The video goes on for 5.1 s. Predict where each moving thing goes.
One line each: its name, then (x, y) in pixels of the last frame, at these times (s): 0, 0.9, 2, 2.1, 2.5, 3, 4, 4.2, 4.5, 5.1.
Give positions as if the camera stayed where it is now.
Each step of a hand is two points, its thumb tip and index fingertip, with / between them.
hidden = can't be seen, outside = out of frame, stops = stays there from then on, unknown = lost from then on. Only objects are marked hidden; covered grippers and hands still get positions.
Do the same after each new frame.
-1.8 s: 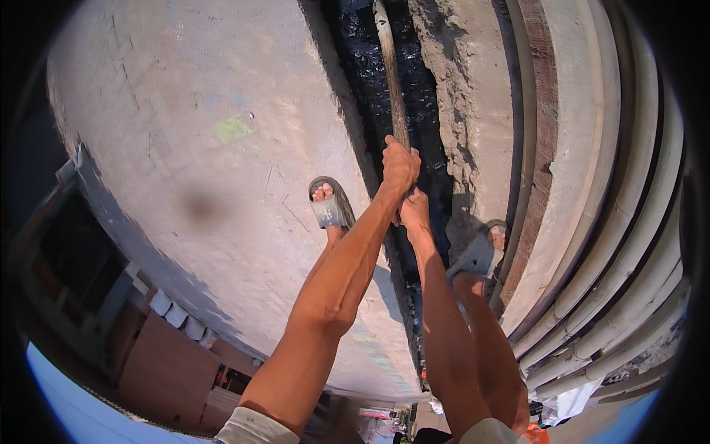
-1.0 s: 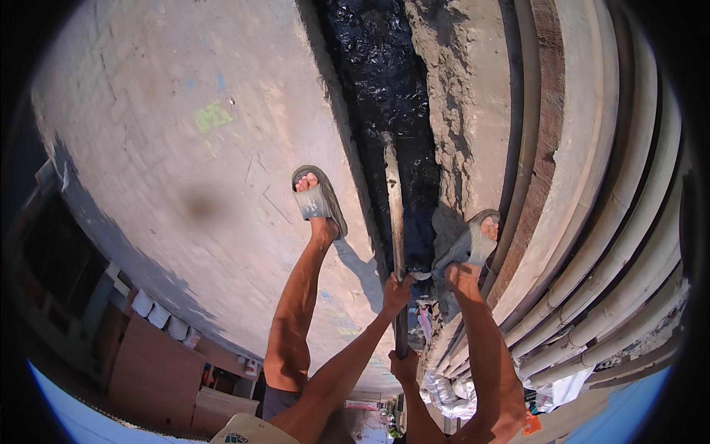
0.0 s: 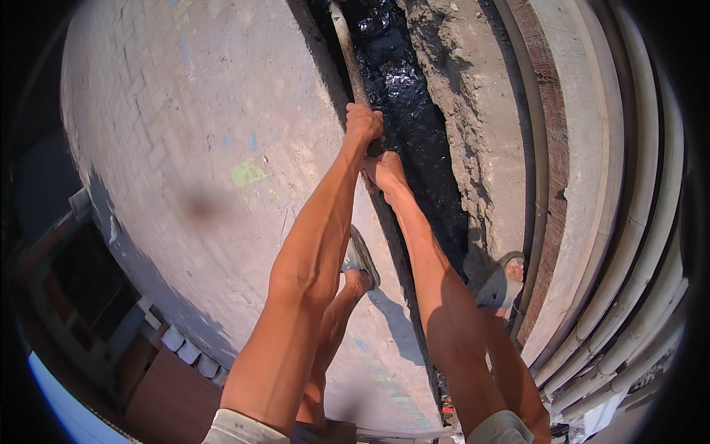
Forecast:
long wooden-handled hoe: (355, 73) (419, 295) (480, 279) (473, 274) (460, 288) (437, 293) (438, 308) (441, 271) (442, 290) (439, 355)
left hand: (379, 116)/(355, 110) (422, 341)/(412, 341) (468, 255)/(454, 250) (457, 259)/(443, 255) (454, 274)/(443, 269) (446, 313)/(432, 307) (451, 342)/(446, 342) (454, 282)/(443, 280) (448, 316)/(437, 312) (447, 376)/(442, 382)
right hand: (359, 159)/(363, 167) (395, 404)/(399, 406) (459, 272)/(461, 279) (444, 277)/(447, 284) (441, 292)/(443, 296) (433, 347)/(435, 343) (438, 379)/(442, 375) (439, 317)/(444, 316) (430, 348)/(438, 342) (427, 424)/(432, 422)

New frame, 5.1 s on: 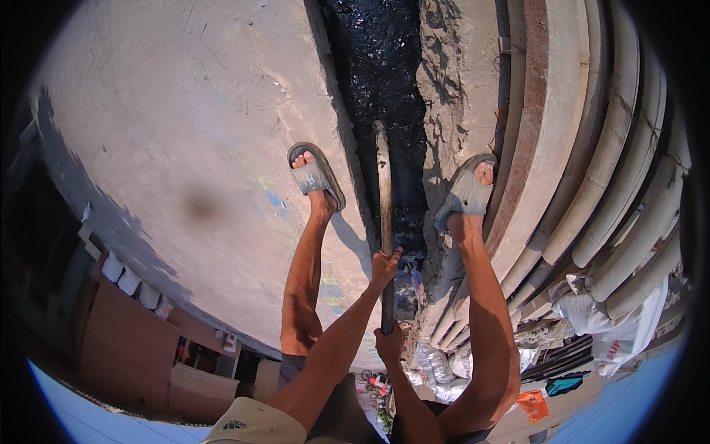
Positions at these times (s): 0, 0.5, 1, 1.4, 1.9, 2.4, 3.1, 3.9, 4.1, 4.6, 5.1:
long wooden-handled hoe: (386, 211) (361, 67) (364, 91) (387, 203) (336, 7) (362, 66) (373, 185) (377, 96) (383, 158) (377, 169) outside
left hand: (402, 248)/(395, 260) (389, 110)/(379, 122) (382, 130)/(369, 133) (402, 254)/(391, 257) (358, 32)/(344, 43) (380, 107)/(363, 107) (394, 246)/(383, 251) (393, 151)/(374, 144) (403, 198)/(394, 201) (402, 242)/(393, 244) outside
right hand: (378, 330)/(385, 327) (371, 183)/(379, 179) (367, 211)/(372, 210) (380, 323)/(390, 322) (347, 93)/(353, 95) (361, 182)/(364, 182) (374, 315)/(380, 316) (378, 211)/(384, 209) (384, 269)/(397, 258) (382, 305)/(389, 302) outside

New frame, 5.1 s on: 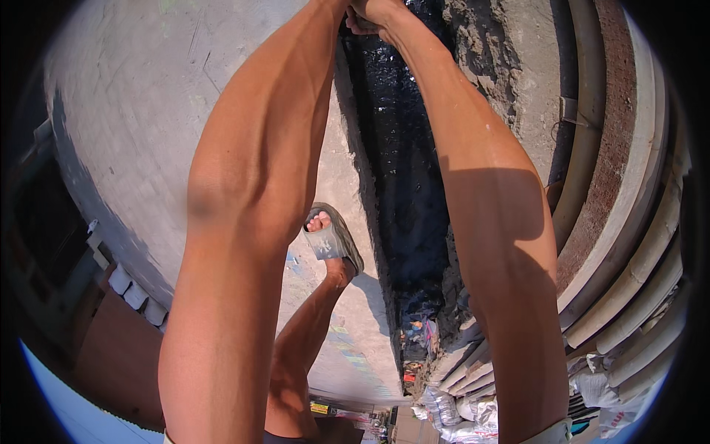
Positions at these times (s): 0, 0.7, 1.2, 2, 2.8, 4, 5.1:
long wooden-handled hoe: (364, 23) (418, 160) (419, 193) outside (423, 199) (403, 144) (418, 93)
left hand: outside (432, 209)/(417, 208) (438, 269)/(427, 273) (380, 254)/(386, 241) (435, 238)/(426, 246) (420, 205)/(398, 205) (444, 150)/(427, 156)
right hand: (350, 7)/(350, 18) (390, 307)/(398, 298) (404, 345)/(408, 342) (397, 15)/(410, 38) (405, 323)/(403, 334) (394, 265)/(396, 270) (415, 205)/(419, 212)

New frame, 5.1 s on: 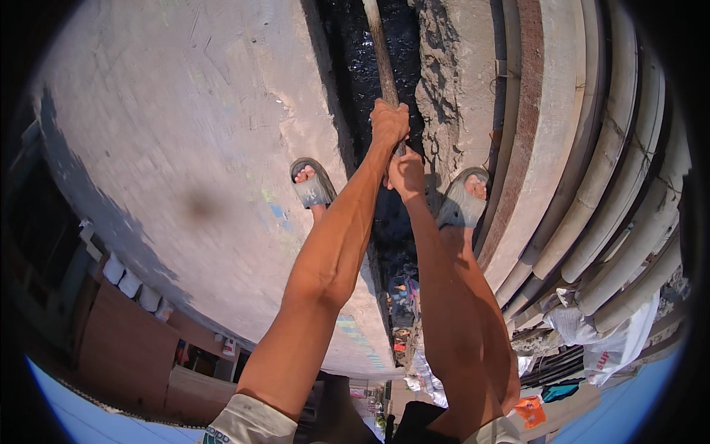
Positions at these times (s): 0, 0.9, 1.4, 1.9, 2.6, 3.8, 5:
long wooden-handled hoe: (384, 64) (387, 161) (386, 179) (393, 200) (395, 277) (403, 238) (370, 179)
left hand: (406, 107)/(393, 114) (400, 188)/(398, 195) (399, 180)/(403, 183) (402, 221)/(397, 225) (400, 305)/(395, 304) (409, 267)/(399, 262) (384, 181)/(372, 178)
right hand: (384, 152)/(388, 159) (377, 232)/(385, 236) (374, 230)/(378, 240) (383, 255)/(390, 253) (385, 343)/(389, 345) (392, 299)/(394, 301) (367, 224)/(369, 226)

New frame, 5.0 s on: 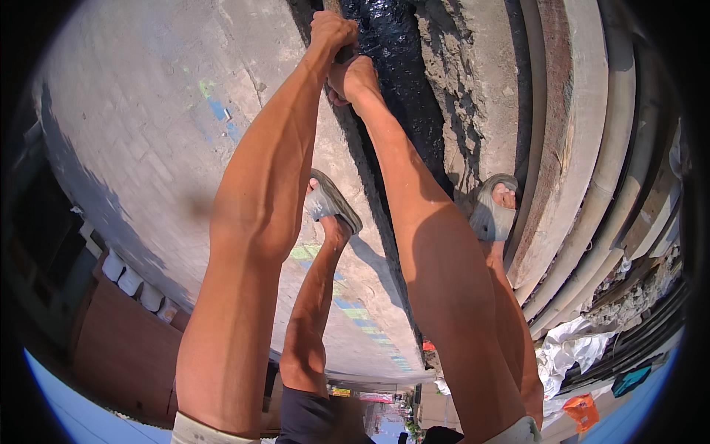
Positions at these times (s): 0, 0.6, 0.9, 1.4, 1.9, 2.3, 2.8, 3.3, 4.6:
long wooden-handled hoe: (332, 6) (401, 171) (412, 250) (387, 11) (402, 68) (422, 168) (407, 219) (361, 30) (407, 174)
left hand: (362, 26)/(345, 29) (416, 221)/(405, 219) (417, 302)/(409, 299) (419, 41)/(414, 53) (420, 136)/(398, 128) (438, 220)/(426, 217) (426, 283)/(420, 285) (368, 8)/(354, 23) (433, 255)/(424, 253)
right hand: (335, 66)/(341, 77) (394, 305)/(400, 304) (392, 365)/(400, 365) (402, 89)/(407, 94) (397, 176)/(405, 174) (412, 288)/(421, 285) (405, 348)/(413, 349) (350, 50)/(353, 59) (411, 317)/(419, 317)

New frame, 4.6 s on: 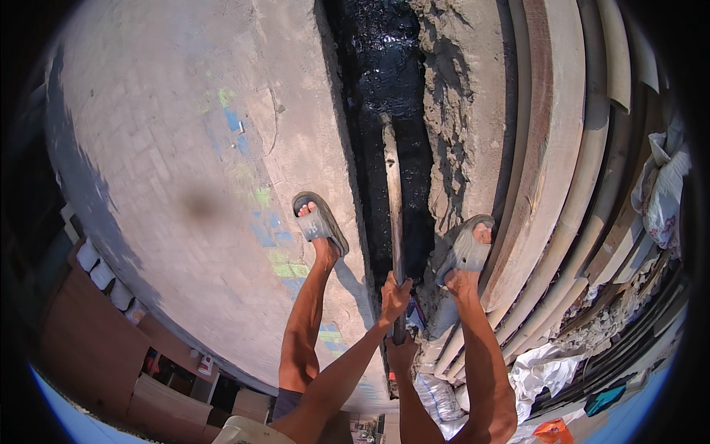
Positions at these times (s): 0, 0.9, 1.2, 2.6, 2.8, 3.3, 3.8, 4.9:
long wooden-handled hoe: (395, 205) (403, 142) (408, 226) (399, 210) (399, 194) (392, 209) (363, 259) (390, 312)
left hand: (413, 279)/(404, 278) (414, 210)/(398, 203) (414, 286)/(405, 286) (408, 254)/(401, 265) (400, 237)/(396, 248) (394, 225)/(391, 231) (383, 235)/(379, 240) (395, 344)/(388, 344)
right hand: (390, 335)/(397, 335) (386, 238)/(397, 232) (389, 324)/(400, 318) (381, 288)/(392, 286) (374, 269)/(389, 265) (360, 267)/(363, 273) (346, 277)/(350, 282) (373, 388)/(378, 388)

